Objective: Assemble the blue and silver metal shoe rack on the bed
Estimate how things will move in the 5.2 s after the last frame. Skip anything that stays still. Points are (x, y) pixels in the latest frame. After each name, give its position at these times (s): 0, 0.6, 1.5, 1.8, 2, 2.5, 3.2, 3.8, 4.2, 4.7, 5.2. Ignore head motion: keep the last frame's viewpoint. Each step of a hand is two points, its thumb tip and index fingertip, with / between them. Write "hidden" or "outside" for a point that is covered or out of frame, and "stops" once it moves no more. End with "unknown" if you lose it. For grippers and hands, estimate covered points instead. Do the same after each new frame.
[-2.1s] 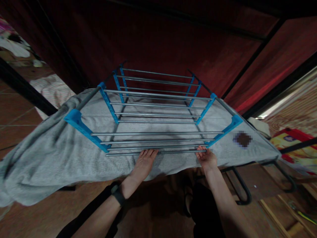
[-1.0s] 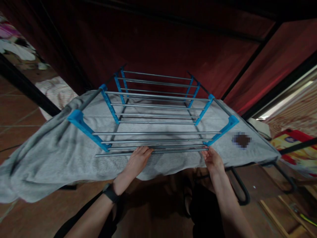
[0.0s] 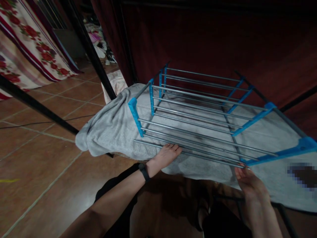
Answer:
silver metal rod: (180, 152) (182, 151) (184, 156) (185, 157) (186, 157) (184, 155) (181, 153) (189, 152) stops
left hand: (175, 153)/(180, 154) (176, 153)/(182, 149) (176, 156)/(184, 152) (180, 158)/(185, 153) (178, 157)/(185, 154) (177, 156)/(185, 152) (172, 152)/(178, 150) (165, 147)/(166, 147) (156, 143)/(157, 143) (149, 142)/(147, 140) (145, 140)/(147, 137)
right hand: (243, 170)/(246, 166) (243, 172)/(243, 166) (247, 176)/(251, 170) unknown

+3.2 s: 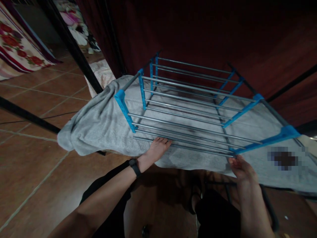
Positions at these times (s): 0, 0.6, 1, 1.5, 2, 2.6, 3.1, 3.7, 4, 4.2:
silver metal rod: (174, 147) (183, 145) (181, 144) (180, 145) (181, 146) (182, 146) (181, 145) (184, 146) stops
left hand: (165, 146)/(171, 144) (158, 141)/(160, 142) (149, 138)/(150, 138) (142, 138)/(140, 136) (138, 136)/(139, 133) (138, 136)/(138, 133) unknown

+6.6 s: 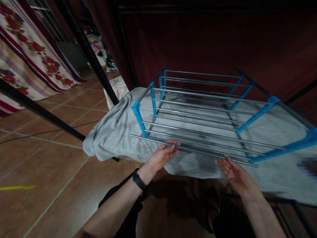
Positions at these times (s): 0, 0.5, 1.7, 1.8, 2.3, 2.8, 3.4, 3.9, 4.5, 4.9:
silver metal rod: (183, 148) (181, 146) (178, 143) (177, 142) (172, 134) (171, 131) (171, 133) (177, 130) (195, 134) (200, 140)
left hand: (175, 147)/(176, 143) (173, 145)/(173, 139) (150, 132)/(149, 128) (153, 134)/(151, 128) (168, 133)/(164, 121) (174, 135)/(180, 129) (172, 135)/(177, 129) (178, 139)/(183, 134) (188, 146)/(190, 144) (189, 150)/(190, 148)
right hand: (226, 160)/(227, 158) (230, 162)/(230, 159) (251, 171)/(254, 165) (249, 172)/(252, 166) (231, 164)/(233, 161) (202, 161)/(202, 161) (193, 164)/(189, 163) (197, 162)/(193, 160) (205, 157)/(202, 155) (221, 153)/(217, 150)

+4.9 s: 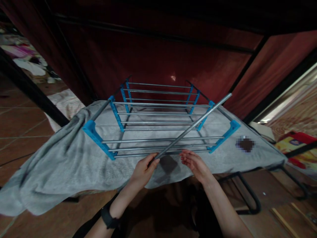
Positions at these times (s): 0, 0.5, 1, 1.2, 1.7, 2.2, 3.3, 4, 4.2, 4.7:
silver metal rod: (167, 148) (170, 153) (167, 156) (166, 155) (167, 149) (167, 147) (166, 151) (168, 154) stops
left hand: (159, 160)/(161, 157) (160, 162)/(162, 158) (158, 162)/(160, 158) (155, 161)/(158, 158) (136, 152)/(137, 151) (120, 151)/(122, 148) (120, 155)/(118, 149) (122, 153)/(119, 153) (121, 152)/(119, 155) (123, 156)/(120, 156)
right hand: (187, 155)/(184, 152) (203, 149)/(198, 145) (209, 146)/(209, 144) (207, 146)/(207, 144) (212, 145)/(213, 143) (216, 145)/(217, 144) (217, 148)/(218, 147) (218, 152)/(218, 149) stops

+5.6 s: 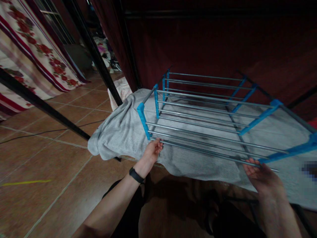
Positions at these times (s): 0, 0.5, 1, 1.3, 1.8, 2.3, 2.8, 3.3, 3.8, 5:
silver metal rod: (198, 151) (199, 149) (205, 149) (203, 149) (207, 146) (209, 145) (209, 145) (207, 143) (205, 140) (204, 147)
left hand: (160, 140)/(159, 140) (159, 139)/(157, 140) (158, 140)/(158, 139) (158, 141)/(158, 139) (158, 142)/(158, 138) (157, 140)/(157, 138) (156, 140)/(156, 137) (155, 139)/(154, 137) stops
right hand: (260, 166)/(259, 163) (261, 163)/(258, 160) (265, 158)/(263, 159) (266, 158)/(264, 158) (268, 155)/(266, 153) (273, 155)/(272, 158) (274, 154)/(273, 155) (280, 147)/(277, 148) (290, 140)/(275, 143) (298, 160)/(276, 158)

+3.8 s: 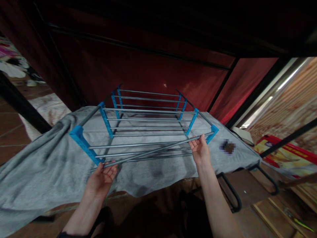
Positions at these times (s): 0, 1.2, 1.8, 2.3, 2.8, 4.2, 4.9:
silver metal rod: (158, 150) (158, 156) (156, 156) (162, 160) (162, 163) (171, 164) (173, 166)
left hand: (105, 166)/(107, 165) (105, 163)/(108, 163) (115, 158)/(110, 156) (122, 165)/(120, 166) (123, 172)/(129, 168) (133, 178)/(143, 170) (135, 178)/(144, 169)
right hand: (203, 135)/(199, 138) (211, 146)/(202, 148) (208, 154)/(206, 152) (211, 153)/(210, 154) unknown

